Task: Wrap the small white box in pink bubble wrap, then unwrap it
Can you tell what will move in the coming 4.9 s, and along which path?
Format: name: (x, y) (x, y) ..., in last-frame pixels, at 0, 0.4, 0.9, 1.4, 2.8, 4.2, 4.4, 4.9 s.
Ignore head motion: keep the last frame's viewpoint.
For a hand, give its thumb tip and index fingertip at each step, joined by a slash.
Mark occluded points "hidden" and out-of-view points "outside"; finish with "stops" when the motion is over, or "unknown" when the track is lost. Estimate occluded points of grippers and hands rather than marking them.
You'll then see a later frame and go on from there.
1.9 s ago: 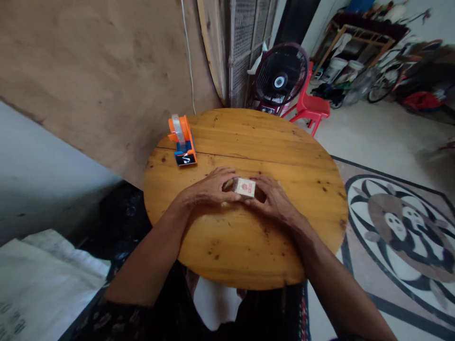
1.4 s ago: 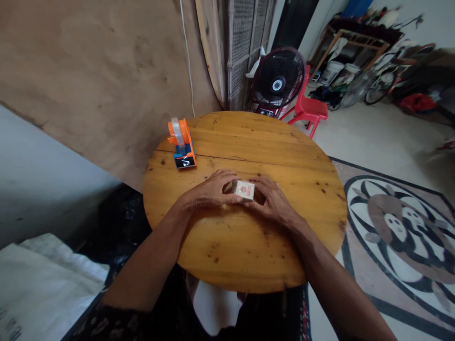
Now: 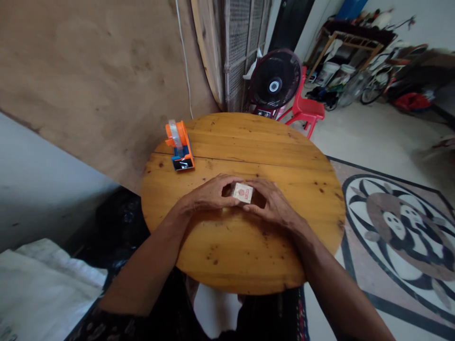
small white box with red logo: (242, 193) (242, 193) (243, 193) (243, 193) (247, 199) (243, 203) (240, 213) (243, 205)
left hand: (238, 203)/(245, 181) (240, 204)/(243, 180) (240, 203)/(242, 185) (239, 204)/(243, 183) (245, 209)/(251, 183) (251, 199)/(251, 173) (245, 185)/(251, 173) (238, 180)/(241, 185)
right hand: (243, 208)/(243, 185) (243, 206)/(242, 187) (243, 207)/(242, 187) (243, 206)/(243, 186) (253, 190)/(251, 193) (259, 162)/(259, 165) (260, 151)/(260, 155) (254, 151)/(253, 154)

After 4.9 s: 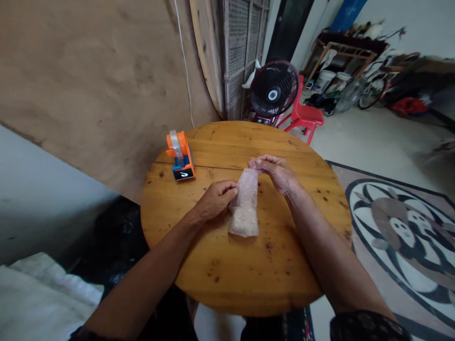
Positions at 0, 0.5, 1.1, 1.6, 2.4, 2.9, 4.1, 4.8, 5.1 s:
pink bubble wrap sheet: (245, 203) (245, 203) (244, 202) (243, 193) (245, 194) (245, 195) (243, 189) (243, 194) (243, 216)
left hand: (239, 191)/(242, 196) (243, 192)/(239, 195) (242, 186)/(239, 191) (231, 177)/(230, 188) (238, 187)/(229, 192) (236, 186)/(230, 190) (216, 173)/(213, 179) (211, 177)/(210, 171) (217, 174)/(216, 173)
right hand: (255, 161)/(254, 163) (267, 156)/(267, 161) (250, 179)/(253, 187) (260, 172)/(263, 180) (255, 173)/(250, 177) (252, 175)/(245, 176) (265, 172)/(267, 176) (267, 171)/(270, 176) (268, 167)/(273, 172)

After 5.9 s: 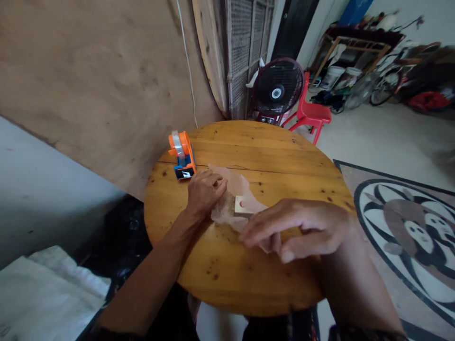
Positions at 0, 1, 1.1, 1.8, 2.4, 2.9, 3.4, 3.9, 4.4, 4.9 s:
small white box with red logo: (243, 207) (252, 198) (268, 184) (283, 185) (295, 185) stops
pink bubble wrap sheet: (235, 203) (248, 212) (247, 205) (245, 209) (244, 209) (244, 213) (244, 212) (243, 214) (244, 213) (239, 211)
left hand: (223, 181)/(223, 182) (231, 201)/(245, 196) (236, 204)/(245, 198) (241, 214)/(245, 201) (240, 216)/(242, 201) (238, 209)/(240, 203) (236, 200)/(240, 189) stops
right hand: (283, 263)/(248, 253) (259, 205)/(250, 194) (272, 193)/(266, 180) (268, 189)/(260, 187) (251, 185)/(249, 184) (253, 183)/(251, 182) (252, 185)/(252, 183) (253, 185)/(253, 183) (256, 185)/(255, 184) unknown

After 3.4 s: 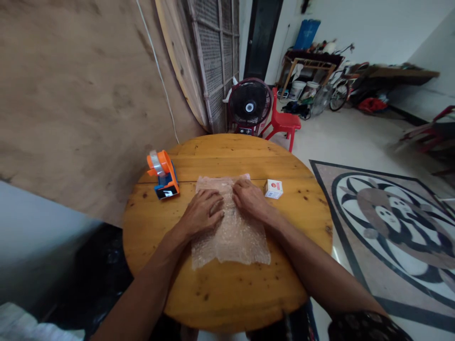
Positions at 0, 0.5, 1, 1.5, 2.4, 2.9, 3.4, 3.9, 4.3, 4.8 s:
pink bubble wrap sheet: (230, 223) (229, 225) (230, 223) (227, 224) (227, 241) (232, 234) (228, 236) (229, 234) stops
left hand: (221, 212)/(224, 200) (222, 215)/(223, 203) (222, 215)/(223, 202) (223, 214)/(222, 203) (222, 218)/(222, 207) (221, 223)/(222, 209) (220, 232)/(221, 215) (219, 231)/(222, 209) (227, 230)/(233, 212) (234, 230)/(235, 207)

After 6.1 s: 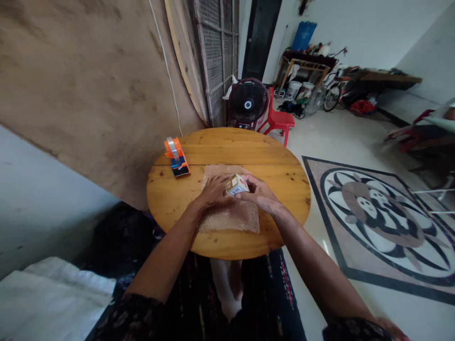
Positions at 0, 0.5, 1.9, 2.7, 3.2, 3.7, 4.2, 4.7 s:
small white box with red logo: (237, 186) (231, 193) stops
left hand: (234, 198)/(235, 179) (220, 187)/(229, 170) (224, 185)/(230, 175) stops
right hand: (237, 196)/(237, 183) (231, 201)/(228, 188) (230, 203)/(230, 184) (233, 201)/(232, 183) (243, 186)/(246, 174) (242, 192)/(241, 181) (239, 209)/(236, 198) (237, 239)/(234, 216)

